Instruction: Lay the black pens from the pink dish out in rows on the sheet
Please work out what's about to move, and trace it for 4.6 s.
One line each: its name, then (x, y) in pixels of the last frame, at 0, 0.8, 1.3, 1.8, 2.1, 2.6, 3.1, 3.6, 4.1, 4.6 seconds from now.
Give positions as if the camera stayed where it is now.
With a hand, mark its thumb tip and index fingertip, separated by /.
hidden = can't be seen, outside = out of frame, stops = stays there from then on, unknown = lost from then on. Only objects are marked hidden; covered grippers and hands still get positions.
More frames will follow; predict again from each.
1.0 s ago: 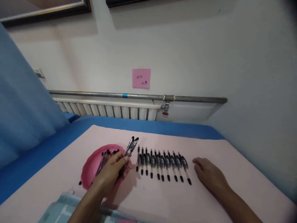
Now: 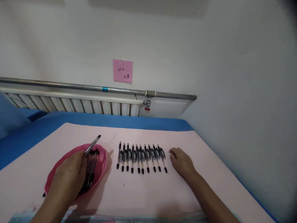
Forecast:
black gel pen: (89, 149) (160, 158) (156, 162) (164, 167) (154, 164) (155, 167) (150, 158) (171, 155) stops
clear and black pen cap: (96, 141) (164, 148) (162, 151) (179, 147) (173, 148) (160, 147) (148, 147) (151, 152) (153, 158) (156, 161)
left hand: (90, 156)/(91, 155) (164, 162)/(164, 160) (159, 158)/(161, 166) (164, 163)/(165, 170) (155, 156)/(160, 161) (158, 157)/(160, 158) (152, 153)/(153, 152) (159, 162)/(156, 160) (160, 161)/(148, 150) (160, 164)/(155, 157)
right hand: (174, 153)/(169, 152) (174, 145)/(166, 146) (162, 151)/(158, 156) (179, 142)/(173, 150) (173, 144)/(167, 149) (161, 153)/(158, 159) (149, 169)/(150, 171) (174, 160)/(173, 162) (174, 161)/(171, 161) (173, 157)/(171, 160)

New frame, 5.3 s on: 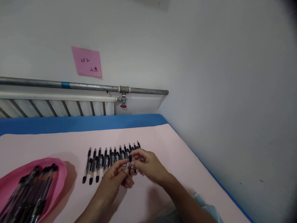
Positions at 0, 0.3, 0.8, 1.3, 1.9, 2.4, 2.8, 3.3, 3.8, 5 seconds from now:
clear and black pen cap: (129, 163) (136, 156) (144, 147) stops
left hand: (131, 167)/(130, 161) (132, 168)/(129, 161) (146, 195)/(152, 191) (151, 219)/(156, 218) (153, 217)/(157, 213) (136, 188)/(143, 185) (99, 172)/(97, 165) (106, 196)/(110, 201) (107, 188)/(110, 191) unknown
right hand: (133, 163)/(130, 157) (139, 153)/(136, 147) (147, 145)/(145, 144) (146, 146)/(143, 146) (145, 145)/(143, 148) (146, 146)/(143, 148) (149, 146)/(146, 149) (115, 204)/(111, 203) (113, 194)/(108, 191) (132, 182)/(131, 186)

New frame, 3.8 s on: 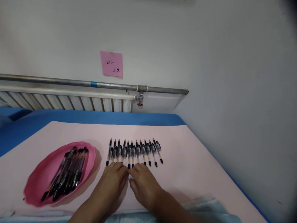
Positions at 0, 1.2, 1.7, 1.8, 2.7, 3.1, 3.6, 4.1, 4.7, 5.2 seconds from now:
black gel pen: (109, 152) (109, 152) (109, 150) (109, 150) (110, 146) stops
right hand: (132, 180)/(127, 177) (148, 173)/(148, 177) (147, 166)/(146, 171) (146, 164)/(146, 169) (162, 162)/(162, 169) (161, 162)/(160, 168) (154, 164)/(154, 172) (149, 162)/(147, 168) (142, 167)/(139, 168) (166, 149)/(160, 144)

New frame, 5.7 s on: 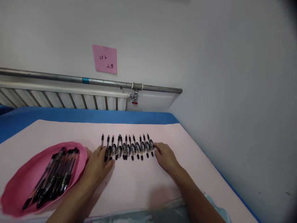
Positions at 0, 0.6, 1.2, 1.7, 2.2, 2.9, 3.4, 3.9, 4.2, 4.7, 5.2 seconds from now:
black gel pen: hidden hidden hidden (74, 171) (107, 180) (91, 170) (107, 189) (116, 177) (103, 183) (94, 184) (94, 185)
clear and black pen cap: hidden hidden hidden (71, 194) (109, 200) (117, 193) (124, 188) (125, 188) (122, 187) (117, 184) (122, 192)
right hand: (158, 151)/(152, 144) (162, 146)/(157, 145) (128, 186)/(122, 191) (126, 181)/(121, 187) (104, 199)/(102, 203) (110, 199)/(110, 197) (121, 173)/(121, 177) (118, 170)/(121, 177) (120, 171)/(120, 167) (119, 188)/(110, 178) (120, 195)/(112, 190)

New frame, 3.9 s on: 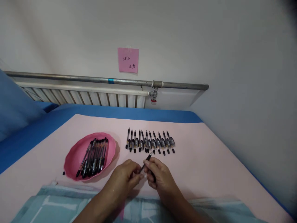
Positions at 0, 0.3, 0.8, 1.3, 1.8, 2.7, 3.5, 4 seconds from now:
black gel pen: (143, 165) (131, 169) (123, 169) stops
clear and black pen cap: (153, 176) (149, 174) (144, 172) (148, 179) (145, 175) (144, 171) (130, 162) (127, 163)
left hand: (140, 172)/(139, 174) (131, 167)/(132, 171) (123, 168)/(123, 162) (123, 169)/(124, 164) stops
right hand: (146, 160)/(148, 166) (147, 161)/(146, 158) (146, 176)/(137, 166) (147, 182)/(140, 176) (151, 172)/(143, 167) (151, 180)/(142, 171) (132, 170)/(129, 169) (131, 170)/(127, 169)

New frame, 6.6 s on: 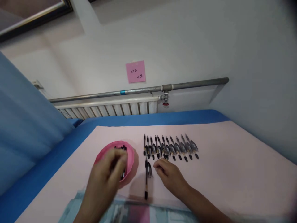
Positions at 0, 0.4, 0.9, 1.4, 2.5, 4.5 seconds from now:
black gel pen: hidden hidden (115, 153) (143, 186) hidden (170, 168)
clear and black pen cap: hidden hidden hidden (135, 191) hidden (92, 156)
left hand: (121, 155)/(125, 157) (128, 157)/(125, 158) (124, 155)/(124, 155) (150, 178)/(149, 176) (126, 158)/(128, 156) (94, 154)/(92, 152)
right hand: (158, 167)/(155, 169) (160, 169)/(157, 171) (159, 168)/(156, 171) (157, 180)/(146, 170) unknown

